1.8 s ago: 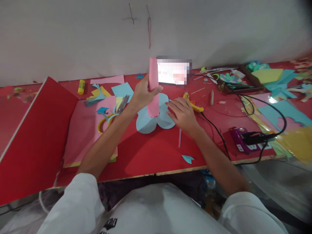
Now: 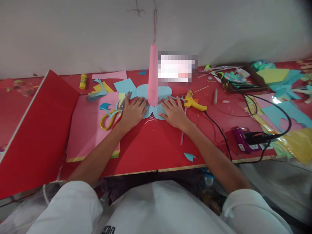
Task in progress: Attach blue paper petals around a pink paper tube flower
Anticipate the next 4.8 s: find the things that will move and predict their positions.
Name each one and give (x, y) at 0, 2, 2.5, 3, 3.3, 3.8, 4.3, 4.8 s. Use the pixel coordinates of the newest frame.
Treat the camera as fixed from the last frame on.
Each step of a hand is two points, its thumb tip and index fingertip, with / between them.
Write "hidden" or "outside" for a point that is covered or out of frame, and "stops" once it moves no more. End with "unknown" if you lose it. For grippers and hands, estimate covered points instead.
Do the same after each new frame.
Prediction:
blue paper scrap with curved cutout: (97, 94) (123, 101) (154, 121) (152, 112) (155, 110) (151, 106) (152, 108) (152, 110)
left hand: (149, 108)/(150, 103) (122, 102)/(126, 98) (146, 120)/(150, 117) (150, 118)/(152, 110) (150, 117)/(151, 111) (150, 115)/(146, 118) (153, 118)/(150, 123) (154, 122)/(150, 125)
right hand: (159, 113)/(159, 102) (143, 124)/(139, 118) (157, 112)/(157, 93) (150, 118)/(156, 95) (157, 111)/(159, 94) (155, 111)/(155, 107) (152, 114)/(158, 119) (156, 109)/(162, 117)

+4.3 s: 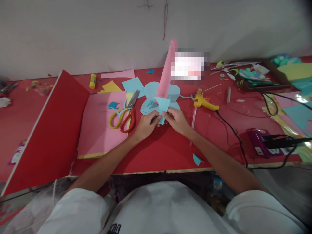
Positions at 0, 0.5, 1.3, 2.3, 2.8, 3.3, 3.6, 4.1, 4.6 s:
blue paper scrap with curved cutout: (160, 107) (161, 109) (162, 111) (161, 113) (161, 115) (138, 91) (107, 97) (105, 83) (105, 83)
blue paper sheet with rounded edge: (133, 86) (133, 86) (133, 86) (133, 86) (133, 86) (133, 86) (133, 86) (133, 86) (127, 80)
left hand: (161, 117)/(158, 122) (163, 121)/(158, 124) (163, 122)/(158, 125) (163, 122)/(158, 126) (162, 120)/(158, 123) (139, 102)/(137, 105) (103, 88)/(99, 83) (127, 85)/(123, 78) (117, 75)/(115, 72)
right hand: (161, 112)/(167, 118) (166, 108)/(171, 116) (166, 108)/(170, 114) (165, 109)/(170, 115) (165, 109)/(160, 108) (168, 107)/(163, 104) (168, 108)/(162, 107) (166, 110)/(161, 112) (165, 110)/(161, 112)

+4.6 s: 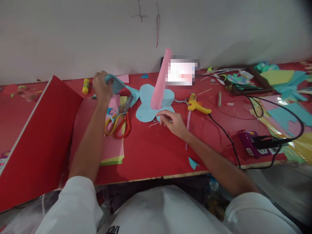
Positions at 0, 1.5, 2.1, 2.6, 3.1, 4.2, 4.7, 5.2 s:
blue paper sheet with rounded edge: (122, 87) (133, 94) (131, 103) (136, 101) (132, 84) (154, 134) (152, 138) (152, 141)
left hand: (112, 80)/(110, 78) (125, 95)/(128, 90) (130, 94)/(132, 91) (132, 91)/(131, 96) (126, 75)/(125, 79) (160, 101)/(161, 84) (165, 102)/(162, 85) (163, 103)/(164, 91)
right hand: (161, 115)/(156, 118) (159, 118)/(154, 120) (158, 118)/(154, 121) (158, 119)/(154, 121) (159, 118)/(154, 120) (157, 121)/(154, 122) (154, 125)/(151, 127) (154, 128)/(151, 130)

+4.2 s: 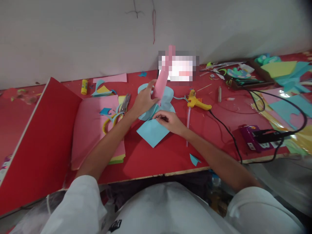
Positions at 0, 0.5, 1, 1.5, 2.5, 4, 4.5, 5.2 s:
pink paper tube with blue flower base: (160, 90) (159, 89) (162, 94) (160, 92) hidden (149, 83) (147, 85) (147, 85)
blue paper sheet with rounded edge: (153, 132) (152, 136) (152, 140) (151, 140) (152, 141) (154, 139) (157, 132) (148, 124)
left hand: (159, 99)/(159, 81) (164, 100)/(160, 83) (162, 101)/(162, 89) (158, 98)/(159, 86) unknown
right hand: (156, 119)/(153, 120) (154, 123)/(151, 125) (154, 126)/(150, 128) (154, 126)/(150, 128) (153, 126)/(150, 129) (154, 125)/(150, 127) (157, 119)/(151, 122) (156, 117)/(155, 114)

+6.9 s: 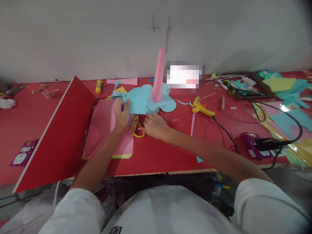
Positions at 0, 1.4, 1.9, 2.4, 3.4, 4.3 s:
blue paper sheet with rounded edge: (137, 100) (159, 71) (178, 100) (174, 99) (173, 101) (179, 101)
scissors with yellow and red handles: (138, 125) (187, 107) (202, 102) (193, 104) (198, 104) (193, 105)
left hand: (129, 99)/(126, 108) (158, 85)/(148, 88) (179, 109)/(168, 113) (171, 106)/(163, 109) (173, 113)/(167, 114) (168, 109)/(165, 113)
right hand: (138, 129)/(144, 126) (172, 115)/(176, 116) (180, 110)/(184, 115) (175, 113)/(180, 118) (177, 111)/(181, 117) (176, 113)/(180, 119)

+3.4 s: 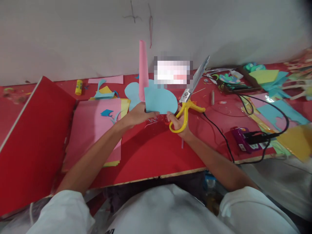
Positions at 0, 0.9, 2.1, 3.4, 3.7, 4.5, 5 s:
blue paper sheet with rounded edge: (160, 101) (167, 100) (123, 51) (159, 67) (166, 63) (162, 66) (161, 67)
scissors with yellow and red handles: (186, 103) (181, 104) (159, 117) (161, 119) (163, 116) (161, 119) (161, 119)
left hand: (161, 114)/(154, 115) (155, 110)/(152, 114) (131, 78)/(126, 86) (144, 89)/(139, 96) (149, 85)/(144, 93) (147, 89)/(142, 98) (148, 89)/(143, 99)
right hand: (165, 111)/(170, 117) (165, 113)/(169, 120) (155, 124)/(161, 126) (157, 124)/(155, 125) (159, 122)/(156, 124) (157, 124)/(155, 127) (157, 126)/(158, 130)

